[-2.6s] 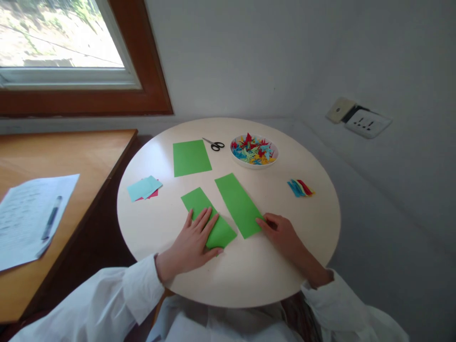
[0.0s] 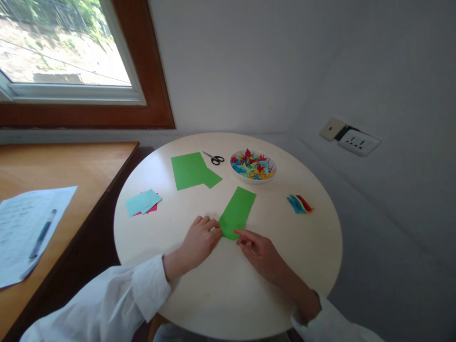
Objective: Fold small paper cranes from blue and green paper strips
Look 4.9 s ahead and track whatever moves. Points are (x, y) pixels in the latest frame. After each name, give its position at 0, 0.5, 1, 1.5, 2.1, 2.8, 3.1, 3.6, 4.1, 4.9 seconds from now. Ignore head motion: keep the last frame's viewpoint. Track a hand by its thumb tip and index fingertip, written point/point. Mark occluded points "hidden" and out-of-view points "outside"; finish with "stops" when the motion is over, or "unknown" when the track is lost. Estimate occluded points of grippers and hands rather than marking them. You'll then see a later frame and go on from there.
left hand: (220, 234)/(220, 238) (213, 234)/(215, 237) (207, 239)/(215, 233) (206, 239)/(216, 230) (206, 241)/(216, 230) (206, 240)/(215, 230) (207, 241)/(214, 231) (207, 240)/(213, 231) (207, 241)/(214, 231) (209, 254)/(223, 241)
right hand: (241, 244)/(232, 231) (228, 234)/(226, 237) (229, 227)/(231, 230) (231, 223)/(227, 221) stops

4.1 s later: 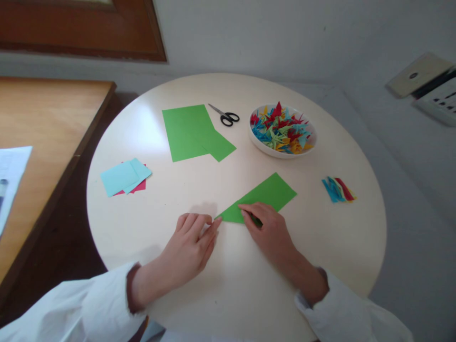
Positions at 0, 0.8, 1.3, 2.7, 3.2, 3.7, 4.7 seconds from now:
left hand: (214, 236)/(224, 222) (216, 251)/(235, 235) (218, 250)/(231, 235) (229, 243)/(237, 224) (241, 247)/(248, 225) (243, 247)/(250, 226) (218, 242)/(220, 221)
right hand: (245, 212)/(237, 210) (245, 211)/(237, 210) (245, 211)/(238, 210) (245, 212)/(239, 211) (253, 216)/(241, 212) (262, 226)/(244, 221) (260, 225)/(243, 221)

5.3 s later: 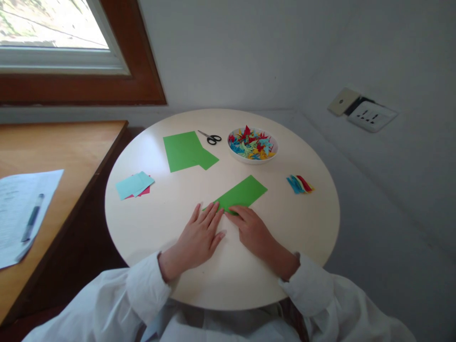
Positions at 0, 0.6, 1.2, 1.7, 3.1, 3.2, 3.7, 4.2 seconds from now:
green paper strip: (237, 197) (237, 196) (233, 197) (233, 197) (233, 231) (229, 224) (216, 188) (216, 189)
left hand: (223, 233)/(224, 211) (224, 234)/(224, 212) (217, 213)/(219, 195) (218, 209)/(221, 191) (211, 217)/(215, 219) (210, 215)/(214, 218) (213, 210)/(212, 215) (214, 210)/(210, 216)
right hand: (238, 219)/(224, 214) (238, 214)/(235, 202) (233, 213)/(233, 194) (235, 213)/(236, 192) (237, 211)/(228, 213) (236, 209)/(228, 211) (229, 203)/(229, 206) (229, 205)/(226, 188)

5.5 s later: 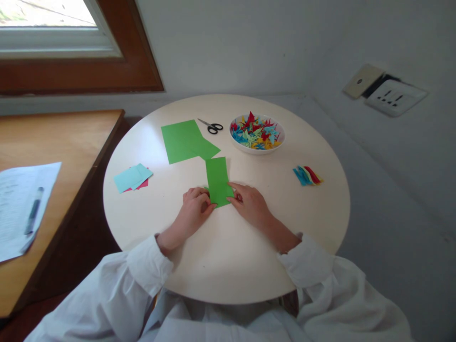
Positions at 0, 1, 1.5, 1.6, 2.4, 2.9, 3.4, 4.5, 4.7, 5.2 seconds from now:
green paper strip: (218, 182) (216, 182) (216, 183) (216, 183) (216, 183) (218, 186) (222, 194) (219, 193) stops
left hand: (214, 204)/(210, 210) (211, 207)/(223, 205) (213, 209)/(225, 207) (213, 209)/(225, 207) (218, 208)/(229, 205) (216, 212)/(227, 204) (209, 226)/(222, 219) (212, 232)/(221, 215) (212, 232)/(220, 215) (211, 230)/(223, 217)
right hand: (229, 198)/(226, 186) (230, 197)/(225, 186) (229, 197)/(226, 187) (229, 197)/(226, 187) (231, 196)/(227, 184) (238, 191)/(231, 185) (231, 195)/(223, 189) (227, 198)/(218, 190) (226, 198)/(217, 189) (235, 213)/(218, 205)

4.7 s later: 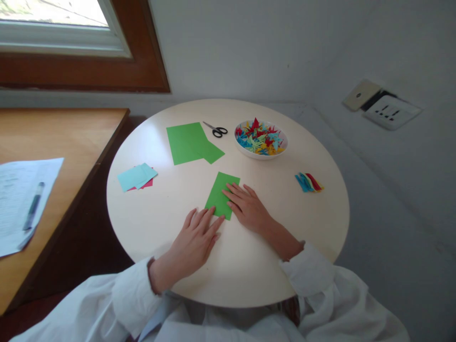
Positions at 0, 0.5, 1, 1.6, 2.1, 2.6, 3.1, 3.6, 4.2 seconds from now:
left hand: (216, 234)/(224, 218) (215, 232)/(227, 220) (213, 233)/(220, 216) (202, 230)/(206, 214) (209, 232)/(216, 214) (208, 230)/(215, 214) (207, 231)/(215, 214) (208, 231)/(215, 214) (211, 222)/(218, 218)
right hand: (230, 201)/(221, 192) (239, 216)/(222, 208) (237, 222)/(220, 216) (235, 223)/(222, 220) (228, 221)/(220, 220) (224, 220)/(218, 218) (232, 224)/(224, 221) (238, 224)/(231, 224) (236, 224)/(223, 222)

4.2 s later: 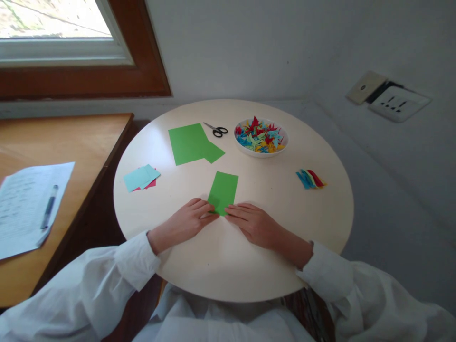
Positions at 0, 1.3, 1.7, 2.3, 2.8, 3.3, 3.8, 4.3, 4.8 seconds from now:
green paper strip: (222, 194) (222, 193) (222, 193) (222, 194) (223, 193) (222, 192) (218, 192) (238, 217) (238, 219)
left hand: (212, 220)/(219, 216) (202, 213)/(208, 215) (198, 214)/(206, 214) (201, 218)/(211, 211) (209, 235)/(219, 213) (209, 235)/(219, 214) (191, 200)/(200, 187) (220, 231)/(227, 208) (224, 231)/(224, 216)
right hand: (236, 221)/(223, 219) (236, 221)/(225, 218) (237, 221)/(225, 218) (237, 222)/(226, 221) (223, 189)/(227, 168) (227, 175)/(224, 173) (243, 184)/(226, 186) (257, 211)/(248, 212) (259, 208)/(247, 192)

